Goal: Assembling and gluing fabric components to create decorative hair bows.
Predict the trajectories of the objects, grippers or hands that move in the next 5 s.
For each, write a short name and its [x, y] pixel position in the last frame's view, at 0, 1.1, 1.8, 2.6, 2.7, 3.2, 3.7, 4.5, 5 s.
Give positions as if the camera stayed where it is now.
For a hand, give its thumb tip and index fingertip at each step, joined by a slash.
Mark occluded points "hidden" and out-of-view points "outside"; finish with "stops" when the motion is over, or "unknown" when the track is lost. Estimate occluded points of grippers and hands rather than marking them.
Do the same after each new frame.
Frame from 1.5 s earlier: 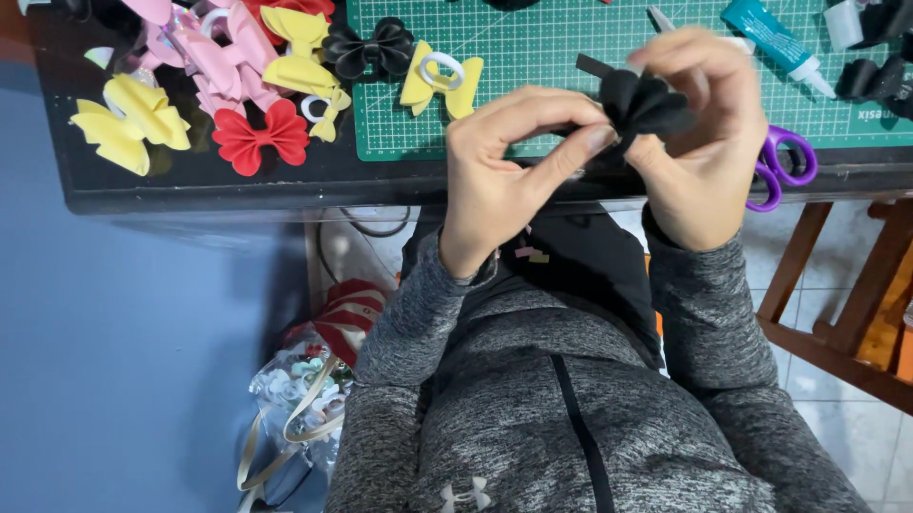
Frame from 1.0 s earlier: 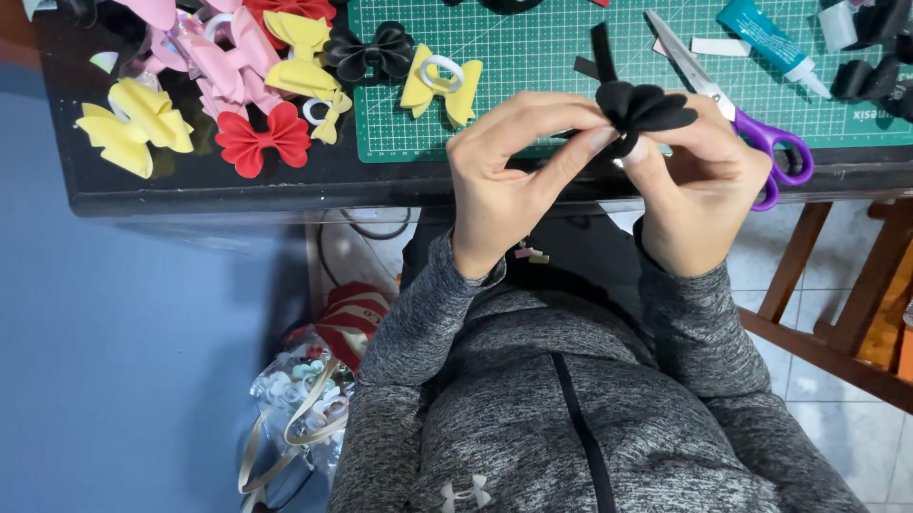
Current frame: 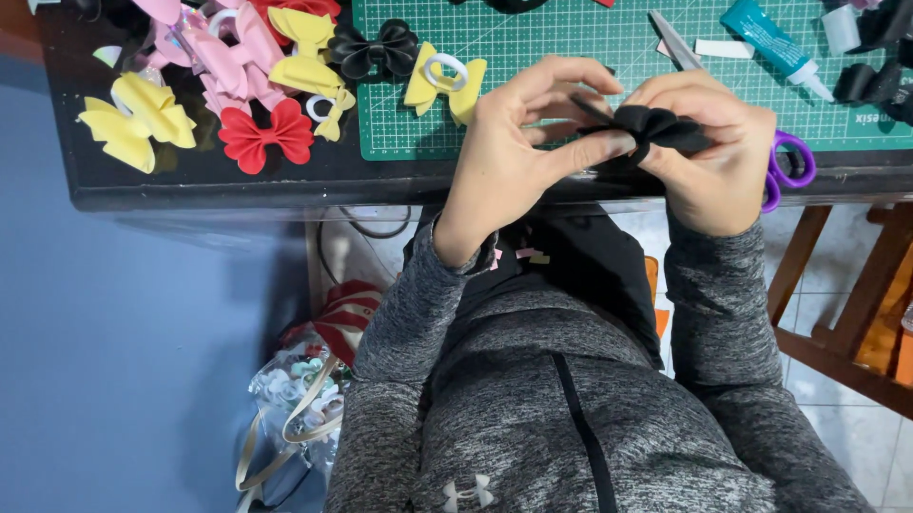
black petal bow with hair tie: [651, 131] [673, 113] [671, 129] [666, 97] [672, 95] [664, 101] [640, 103] [611, 136] [606, 131]
left hand: [618, 146]/[610, 91] [633, 138]/[628, 124] [617, 165]/[632, 142] [600, 178]/[639, 124] [601, 171]/[641, 119] [623, 133]/[615, 104] [610, 136]/[613, 111] [606, 171]/[616, 134] [606, 154]/[617, 125]
right hand: [628, 149]/[639, 120] [661, 137]/[691, 105] [648, 119]/[712, 100] [658, 157]/[707, 79] [655, 143]/[708, 72] [661, 126]/[700, 83] [658, 124]/[720, 95] [637, 144]/[712, 98] [745, 132]/[805, 94]

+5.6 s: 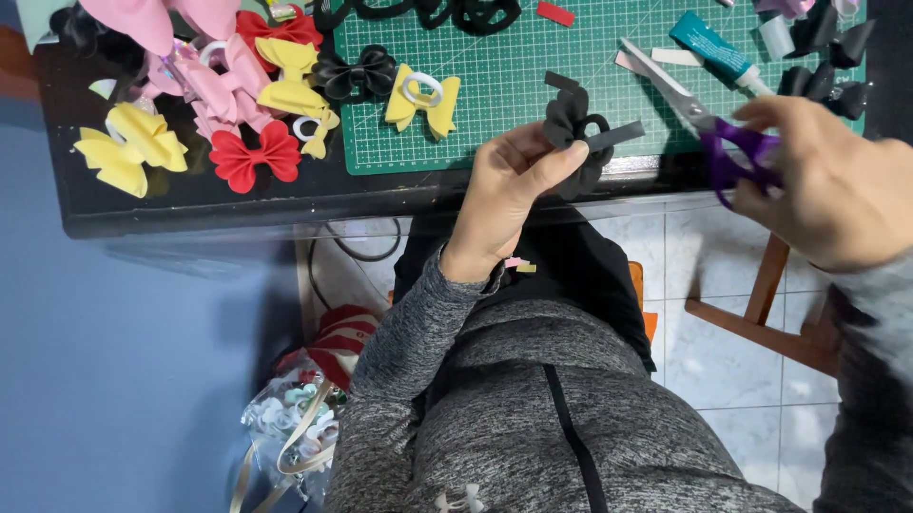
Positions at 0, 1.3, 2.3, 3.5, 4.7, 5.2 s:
black petal bow with hair tie: [578, 135] [593, 115] [586, 102] [585, 155] [583, 158] [577, 183]
purple-handled scissors: [708, 128] [614, 206] [606, 195] [675, 112] stops
black ribbon offcut: [622, 134] [636, 126] hidden [535, 73] stops
left hand: [575, 156]/[583, 142] [588, 149]/[595, 127] [583, 132]/[589, 119] [584, 184]/[590, 150] [589, 182]/[587, 153] [576, 198]/[582, 174]
right hand: [726, 192]/[749, 120] [580, 272]/[609, 222] [573, 251]/[611, 232] [613, 165]/[623, 148] [616, 175]/[616, 155] [600, 178]/[612, 172]

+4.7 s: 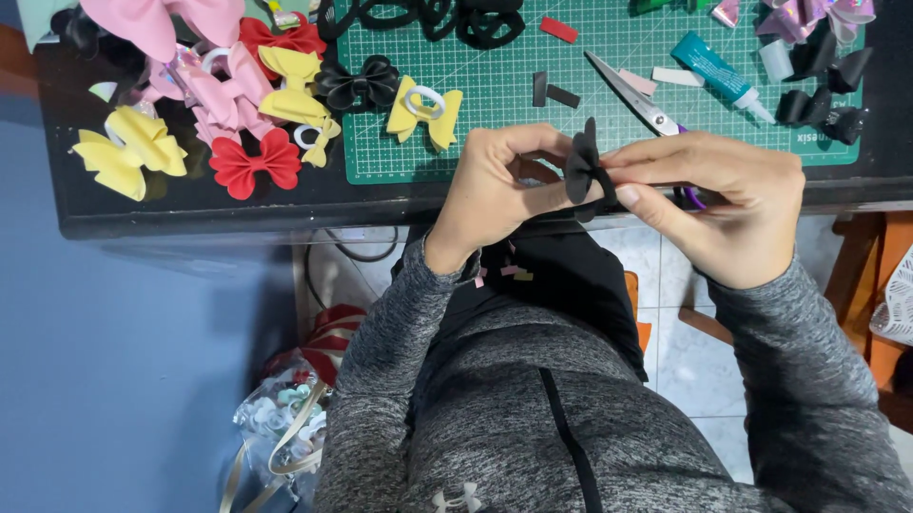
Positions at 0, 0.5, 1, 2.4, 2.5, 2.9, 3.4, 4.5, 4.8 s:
black petal bow with hair tie: [586, 170] [580, 193] [591, 241] [601, 262] [602, 262] [605, 265] stops
teal glue tube: [719, 74] [719, 74] [701, 58] [721, 198] [716, 198] [702, 194] [704, 198] [719, 207] [717, 205]
left hand: [592, 192]/[590, 164] [578, 207]/[584, 185] [582, 237]/[586, 221] [593, 256]/[601, 256] [590, 256]/[600, 257] [587, 256]/[605, 257] [598, 260]/[609, 260] [593, 260]/[609, 263] [586, 257]/[609, 262]
right hand: [619, 187]/[619, 167] [603, 189]/[614, 184] [726, 98]/[741, 84] [747, 200]/[721, 197] [742, 193]/[717, 193] [722, 194]/[704, 196] [718, 196]/[704, 199] [734, 198]/[718, 203] [730, 203]/[717, 204]

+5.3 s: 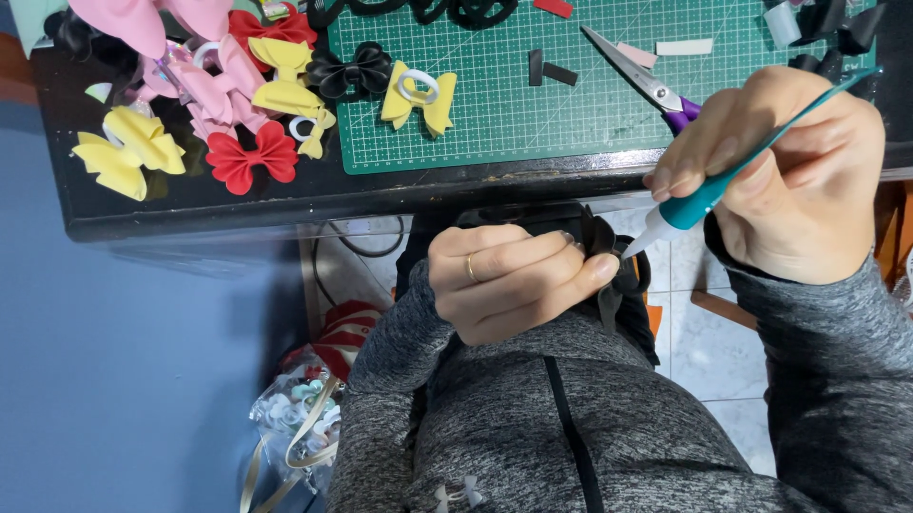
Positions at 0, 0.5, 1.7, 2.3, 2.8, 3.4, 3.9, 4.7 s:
black petal bow with hair tie: [608, 262] [584, 243] [548, 181] [545, 191] [562, 194] [566, 207] [564, 208] [555, 170]
teal glue tube: [723, 180] hidden [655, 71] stops
left hand: [590, 251]/[611, 257] [565, 221]/[579, 229] [580, 194]/[570, 187] [585, 208]/[576, 191] [589, 230]/[588, 197] [581, 246]/[580, 207] [572, 246]/[589, 201] [563, 217]/[578, 174]
right hand: [736, 174]/[724, 179] [827, 45]/[825, 41] [590, 192]/[586, 157] [584, 199]/[606, 163] [608, 213]/[618, 187] [599, 215]/[613, 215] [589, 229]/[595, 231] [619, 182]/[639, 170]

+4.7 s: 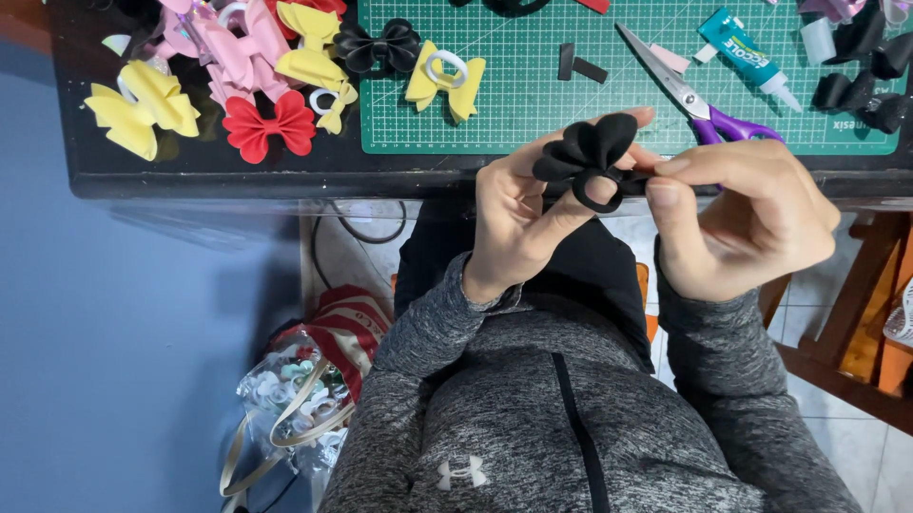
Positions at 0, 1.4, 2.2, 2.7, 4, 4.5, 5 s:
black petal bow with hair tie: [593, 161] [631, 188] [630, 159] [595, 239] [520, 233] [563, 207] [596, 189]
left hand: [601, 207]/[618, 166] [627, 220]/[638, 173] [612, 188]/[613, 145] [589, 263]/[603, 238] [516, 258]/[531, 240] [568, 232]/[579, 211] [609, 215]/[624, 192]
right hand: [654, 180]/[676, 169] [719, 176]/[718, 128] [642, 156]/[665, 109] [720, 141]/[723, 127] [704, 191]/[710, 181] [621, 250]/[631, 217] [623, 218]/[648, 202]

